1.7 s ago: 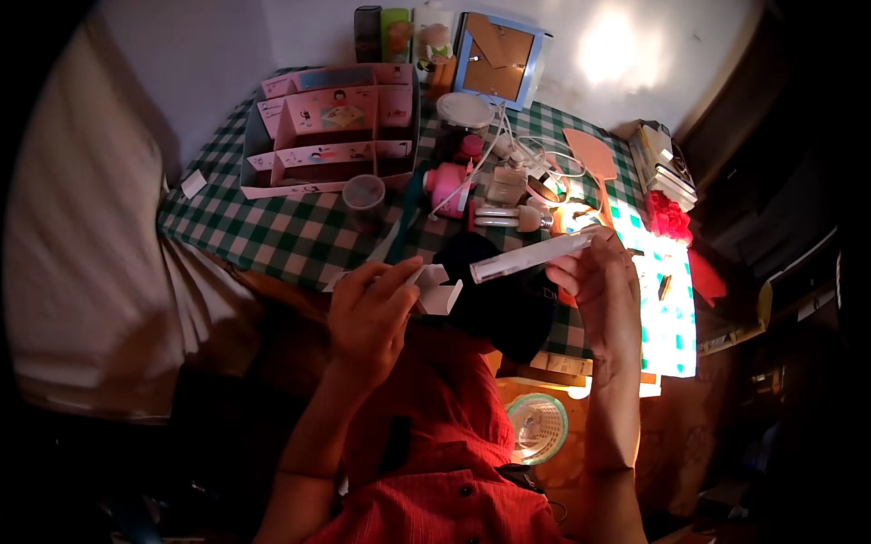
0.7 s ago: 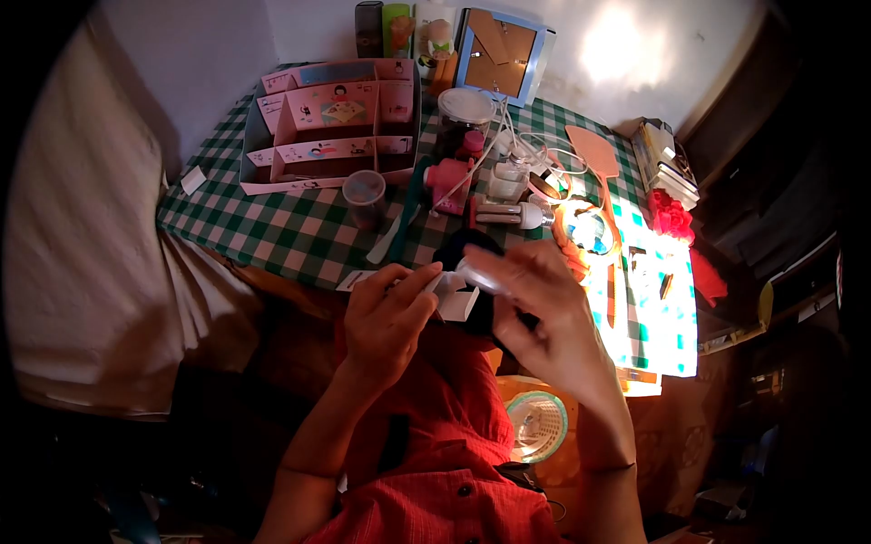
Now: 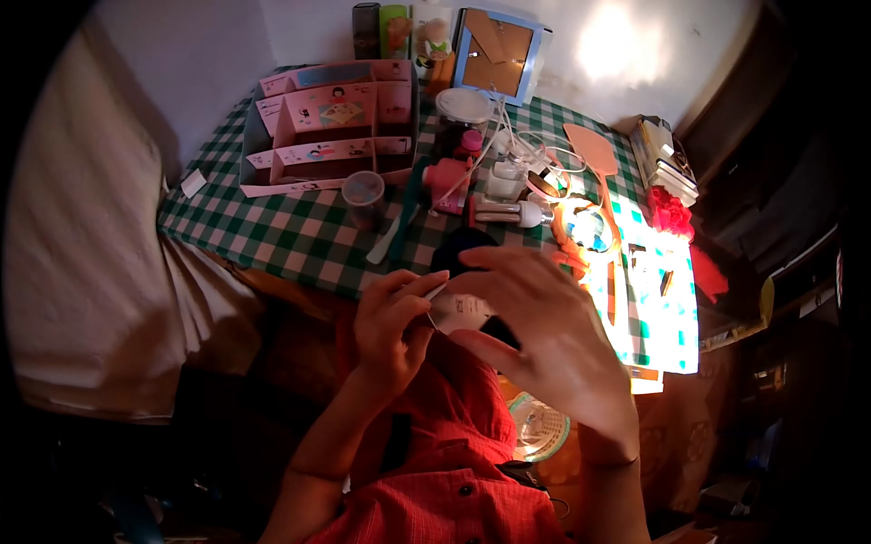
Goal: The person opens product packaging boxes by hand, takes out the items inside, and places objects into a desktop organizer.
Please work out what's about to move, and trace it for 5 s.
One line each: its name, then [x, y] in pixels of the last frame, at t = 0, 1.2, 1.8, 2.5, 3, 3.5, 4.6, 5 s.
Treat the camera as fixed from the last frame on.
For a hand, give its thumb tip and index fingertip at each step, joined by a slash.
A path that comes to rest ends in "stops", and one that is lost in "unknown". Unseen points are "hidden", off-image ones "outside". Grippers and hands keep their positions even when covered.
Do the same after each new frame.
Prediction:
red and white cardboard product box: [449, 309] [451, 326] [441, 301] [435, 309] [438, 309] [446, 275] [452, 274] [440, 281]
left hand: [434, 317]/[427, 308] [440, 330]/[431, 329] [446, 315]/[422, 286] [448, 322]/[439, 280] [443, 318]/[438, 280] [465, 298]/[442, 251] [468, 294]/[443, 244] [449, 294]/[442, 253]
right hand: [469, 326]/[467, 284] [464, 325]/[484, 304] [463, 321]/[470, 294] [461, 331]/[456, 306] [460, 331]/[458, 307] [470, 285]/[470, 265] [501, 247]/[492, 242] [476, 283]/[479, 264]

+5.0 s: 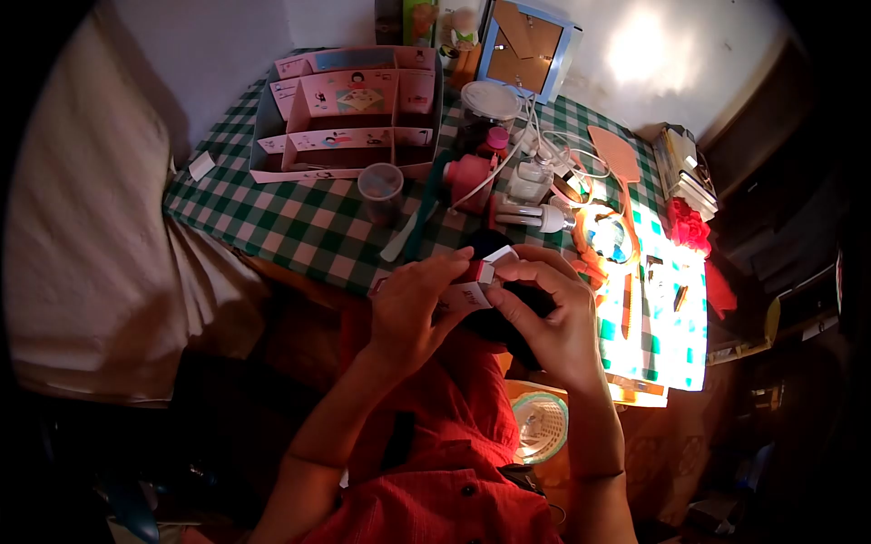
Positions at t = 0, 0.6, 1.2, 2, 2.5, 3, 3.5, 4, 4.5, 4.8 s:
red and white cardboard product box: [460, 288] [404, 272] [446, 261] [445, 237] [428, 236] [470, 276] [482, 282] [491, 288] [477, 269] [469, 271]
slim white cosmetic tube: hidden [550, 321] [528, 330] [533, 303] [513, 292] [549, 292] [559, 311] [580, 303] [542, 328] [589, 347]
left hand: [467, 301]/[465, 259] [409, 279]/[390, 249] [421, 272]/[401, 224] [470, 293]/[446, 254] [481, 293]/[477, 277] [479, 308]/[470, 276] [480, 313]/[461, 297] [475, 309]/[464, 282] [461, 294]/[456, 253] [460, 294]/[447, 256]
right hand: [498, 294]/[503, 274] [608, 254]/[586, 232] [508, 263]/[501, 268] [483, 290]/[496, 251] [485, 293]/[498, 251] [529, 287]/[514, 262] [507, 297]/[524, 249] [536, 285]/[526, 256] [518, 309]/[502, 294] [649, 301]/[608, 282]

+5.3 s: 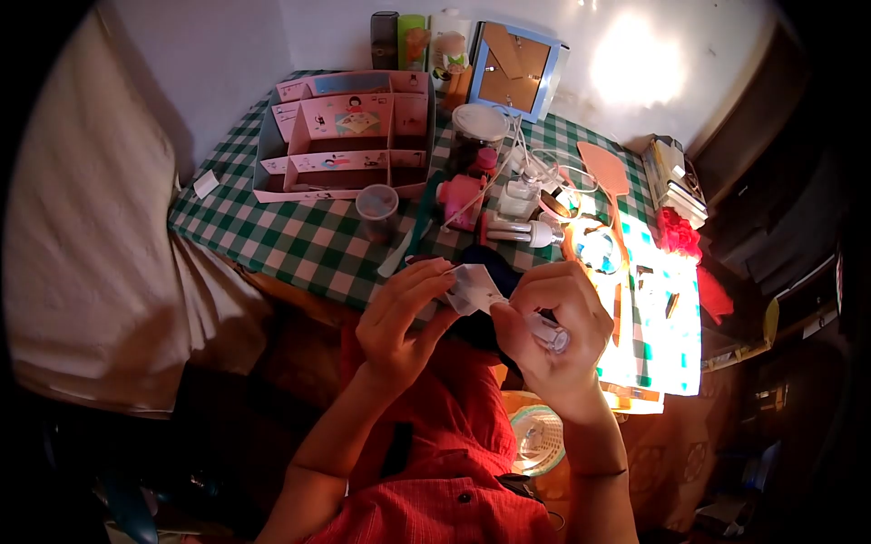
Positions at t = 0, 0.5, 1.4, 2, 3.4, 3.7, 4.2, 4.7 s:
red and white cardboard product box: [468, 288] [469, 282] [471, 294] [478, 283] [489, 266] [498, 263] [474, 248] [459, 281]
slim white cosmetic tube: [542, 328] [478, 301] [473, 291] [470, 286] hidden hidden hidden hidden
left hand: [461, 307]/[446, 278] [459, 306]/[450, 277] [466, 319]/[458, 291] [461, 305]/[453, 280] [461, 290]/[415, 221] [488, 291]/[463, 232] [405, 243]/[385, 216] [413, 256]/[418, 243]
right hand: [482, 311]/[516, 301] [487, 318]/[491, 289] [491, 310]/[494, 288] [488, 294]/[501, 271] [542, 271]/[514, 246] [530, 275]/[502, 252] [572, 263]/[531, 230] [509, 295]/[479, 259]

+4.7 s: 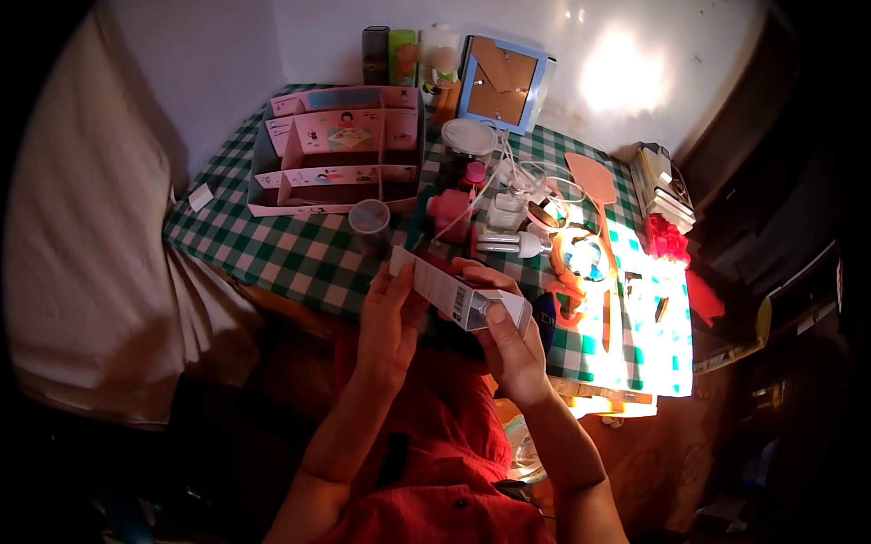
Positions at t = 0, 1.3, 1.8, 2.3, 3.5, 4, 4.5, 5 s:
red and white cardboard product box: [449, 291] [441, 287] [435, 290] [419, 281] [409, 282] [414, 287] [416, 285] [422, 288]
slim white cosmetic tube: hidden hidden hidden [489, 294] [540, 279] [474, 303] [493, 310] [470, 298]
left hand: [405, 268]/[409, 256] [395, 271]/[405, 255] [391, 274]/[404, 260] [376, 272]/[387, 258] [361, 272]/[371, 260] [369, 274]/[382, 262] [371, 273]/[384, 260] [379, 274]/[385, 259]
right hand: [497, 303]/[468, 270] [507, 323]/[513, 308] [487, 322]/[504, 308] [511, 313]/[517, 288] [551, 287]/[538, 256] [487, 330]/[487, 322] [511, 325]/[510, 299] [499, 314]/[499, 300]

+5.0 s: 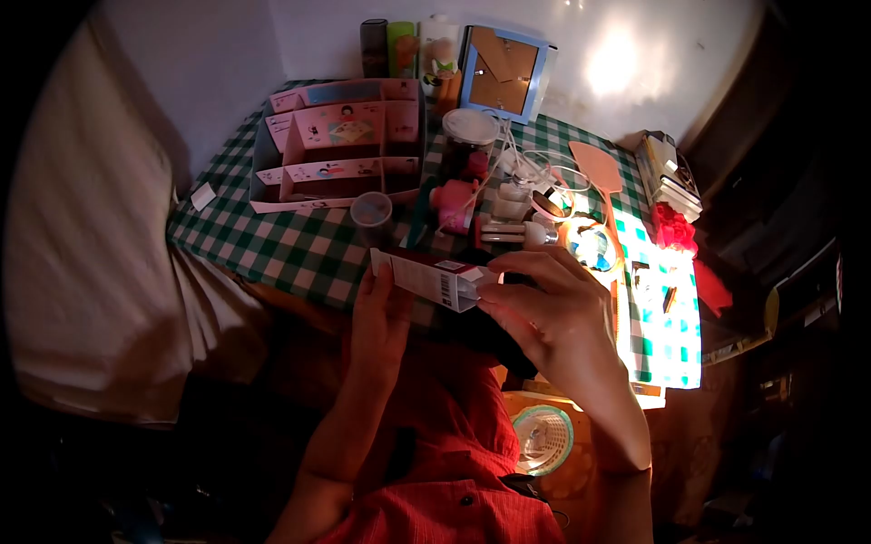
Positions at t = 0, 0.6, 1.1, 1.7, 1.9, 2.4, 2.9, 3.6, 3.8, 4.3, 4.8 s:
red and white cardboard product box: [426, 280] [425, 279] [425, 277] [435, 287] [430, 283] [421, 264] [515, 268] [502, 284] [476, 257] [474, 267] [476, 273]
left hand: [382, 267]/[387, 251] [382, 269]/[391, 256] [378, 267]/[392, 254] [384, 269]/[399, 257] [378, 267]/[387, 252] [381, 251]/[352, 234] [518, 310]/[505, 261] [514, 322]/[494, 291] [475, 290]/[449, 251] [465, 294]/[433, 253] [461, 294]/[423, 251]
right hand: [503, 305]/[502, 292] [495, 301]/[495, 284] [496, 300]/[500, 281] [493, 317]/[494, 299] [491, 308]/[494, 296] [499, 301]/[503, 274] [529, 279]/[510, 270] [536, 282]/[517, 272] [530, 288]/[521, 268] [514, 312]/[519, 293] [525, 322]/[535, 305]

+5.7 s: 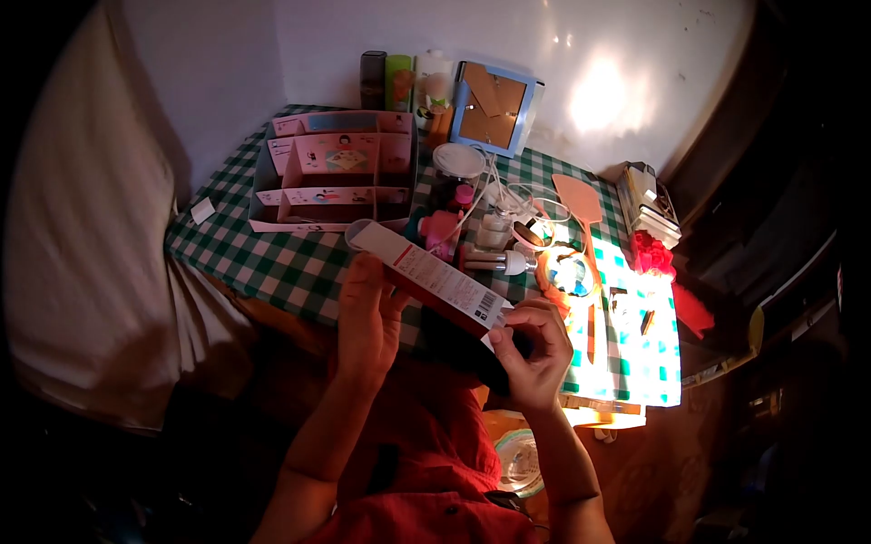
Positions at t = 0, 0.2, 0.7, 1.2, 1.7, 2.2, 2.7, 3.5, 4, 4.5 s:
red and white cardboard product box: [431, 280] [432, 281] [497, 307] [501, 314] [503, 298] [518, 300] [519, 296] [393, 276] [403, 272] [414, 270]
left hand: [368, 262]/[387, 240] [363, 263]/[384, 243] [484, 332]/[475, 294] [487, 355]/[493, 346] [488, 350]/[481, 327] [493, 345]/[497, 336] [495, 333]/[500, 322] [332, 291]/[327, 274] [336, 279]/[327, 250] [358, 271]/[342, 239]
right hand: [493, 332]/[510, 316] [489, 333]/[508, 318] [500, 317]/[494, 302] [500, 319]/[496, 308] [521, 298]/[516, 288] [528, 288]/[520, 270] [528, 286]/[519, 266] [455, 303]/[468, 279] [473, 296]/[479, 274] [480, 297]/[483, 267]

